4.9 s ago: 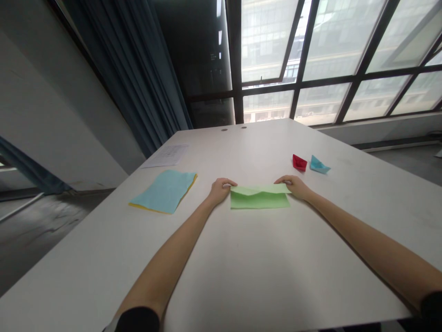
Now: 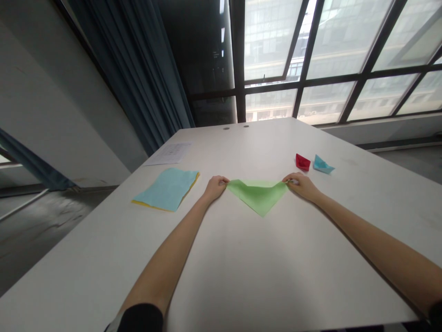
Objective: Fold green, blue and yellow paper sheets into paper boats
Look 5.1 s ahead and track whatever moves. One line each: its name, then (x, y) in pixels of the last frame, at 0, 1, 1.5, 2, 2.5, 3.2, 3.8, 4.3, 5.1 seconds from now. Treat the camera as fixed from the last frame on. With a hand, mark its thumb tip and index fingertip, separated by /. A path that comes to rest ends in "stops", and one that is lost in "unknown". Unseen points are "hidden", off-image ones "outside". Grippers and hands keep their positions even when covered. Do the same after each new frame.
left hand: (226, 184)/(230, 184) (239, 188)/(244, 188) (264, 203)/(259, 186) (256, 207)/(246, 183) (244, 202)/(233, 181) (244, 203)/(234, 181) (237, 193)/(232, 177) (235, 185)/(230, 171) (242, 194)/(237, 178)
right hand: (289, 183)/(283, 183) (275, 187)/(270, 186) (270, 198)/(261, 186) (271, 203)/(264, 184) (275, 206)/(266, 183) (275, 201)/(267, 186) (276, 186)/(274, 188) (280, 186)/(278, 170) (278, 188)/(274, 180)

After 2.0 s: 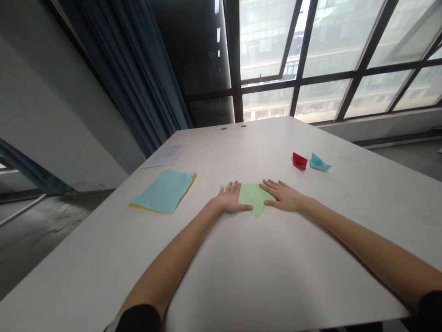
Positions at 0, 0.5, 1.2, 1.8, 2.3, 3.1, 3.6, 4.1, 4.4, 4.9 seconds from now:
left hand: (251, 208)/(241, 184) (240, 203)/(229, 182) (240, 204)/(229, 182) (233, 195)/(228, 178) (231, 187)/(225, 172) (237, 195)/(232, 179) (239, 189)/(240, 180) (242, 191)/(243, 185) (244, 191)/(245, 188) (241, 190)/(242, 189)
right hand: (266, 203)/(260, 184) (270, 206)/(261, 184) (270, 201)/(262, 187) (270, 186)/(269, 188) (275, 186)/(273, 170) (273, 188)/(270, 180) (271, 186)/(265, 183) (268, 191)/(263, 185) (268, 190)/(264, 186) (268, 189)/(266, 188)

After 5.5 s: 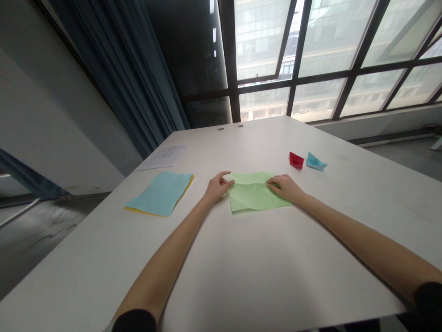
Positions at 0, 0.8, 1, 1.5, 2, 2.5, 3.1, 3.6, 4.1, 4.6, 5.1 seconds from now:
green paper sheet: (256, 191) (255, 190) (255, 192) (255, 195) (254, 193) (254, 195) (257, 194) (255, 190) (257, 181) (255, 179) (256, 189)
left hand: (235, 183)/(231, 174) (235, 183)/(235, 182) (239, 188)/(240, 184) (244, 191)/(245, 192) (243, 181)/(246, 181) (248, 182)/(250, 179) (251, 180)/(249, 179) (249, 178)/(247, 175) (251, 184)/(250, 184) (242, 182)/(242, 173) (244, 184)/(246, 179)
right hand: (268, 185)/(266, 186) (269, 186)/(266, 186) (268, 186)/(265, 187) (265, 190)/(262, 189) (265, 181)/(263, 181) (264, 180)/(262, 180) (263, 179)/(257, 181) (262, 183)/(258, 175) (266, 175)/(265, 165) (265, 179)/(270, 166) (263, 181)/(265, 171)

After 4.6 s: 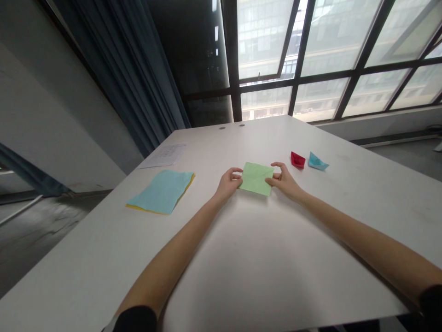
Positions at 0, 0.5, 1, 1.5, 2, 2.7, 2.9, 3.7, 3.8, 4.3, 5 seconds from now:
green paper sheet: (256, 179) (257, 188) (256, 191) (252, 196) (252, 195) (252, 189) (255, 189) stops
left hand: (244, 182)/(244, 173) (245, 183)/(248, 179) (244, 189)/(246, 185) (258, 204)/(250, 185) unknown
right hand: (266, 179)/(271, 166) (265, 181)/(266, 171) (267, 185)/(265, 181) (260, 196)/(253, 190) (264, 194)/(258, 189) (264, 192)/(262, 192) (267, 188)/(265, 187) (270, 187)/(267, 182) (270, 187)/(267, 182) (275, 188)/(268, 187) (273, 190)/(266, 191)

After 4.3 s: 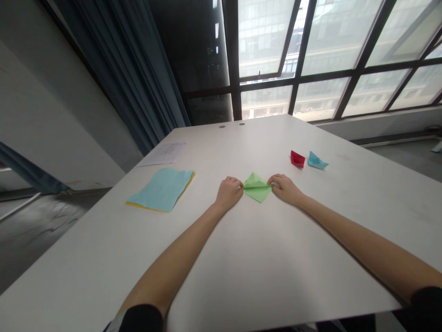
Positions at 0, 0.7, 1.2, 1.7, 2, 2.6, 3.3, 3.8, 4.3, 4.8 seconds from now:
left hand: (241, 189)/(243, 189) (243, 191)/(244, 191) (259, 199)/(255, 194) (258, 198)/(251, 193) (249, 192)/(242, 191) (244, 190)/(245, 184) (242, 191)/(247, 193) (252, 196)/(251, 191) (255, 199)/(254, 189) (250, 192)/(241, 184)
right hand: (274, 186)/(268, 186) (272, 188)/(266, 189) (265, 195)/(261, 190) (265, 192)/(261, 189) (266, 191)/(262, 187) (266, 192)/(262, 188) (266, 192)/(262, 188) (265, 193)/(260, 190) (266, 190)/(263, 187) (267, 188)/(266, 182)

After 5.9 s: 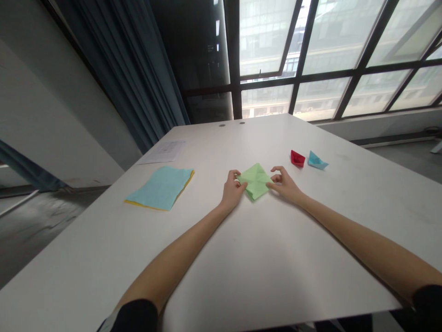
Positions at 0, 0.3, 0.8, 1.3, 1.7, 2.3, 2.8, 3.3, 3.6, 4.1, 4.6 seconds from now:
green paper sheet: (256, 181) (256, 178) (258, 176) (257, 178) (252, 180) (254, 184) (253, 186) (253, 189) stops
left hand: (246, 184)/(242, 176) (249, 184)/(246, 181) (251, 181)/(249, 177) (262, 187)/(261, 180) (256, 189)/(254, 184) (242, 186)/(245, 178) (242, 188)/(243, 179) (240, 189)/(245, 186) (244, 189)/(246, 192) (252, 194)/(247, 192) (242, 187)/(238, 184)
right hand: (268, 184)/(271, 173) (269, 178)/(272, 171) (258, 188)/(269, 170) (267, 185)/(264, 184) (265, 188)/(257, 186) (264, 189)/(262, 182) (266, 187)/(264, 180) (269, 187)/(263, 188) (268, 188)/(261, 189) (261, 195)/(258, 190) (261, 195)/(257, 190)

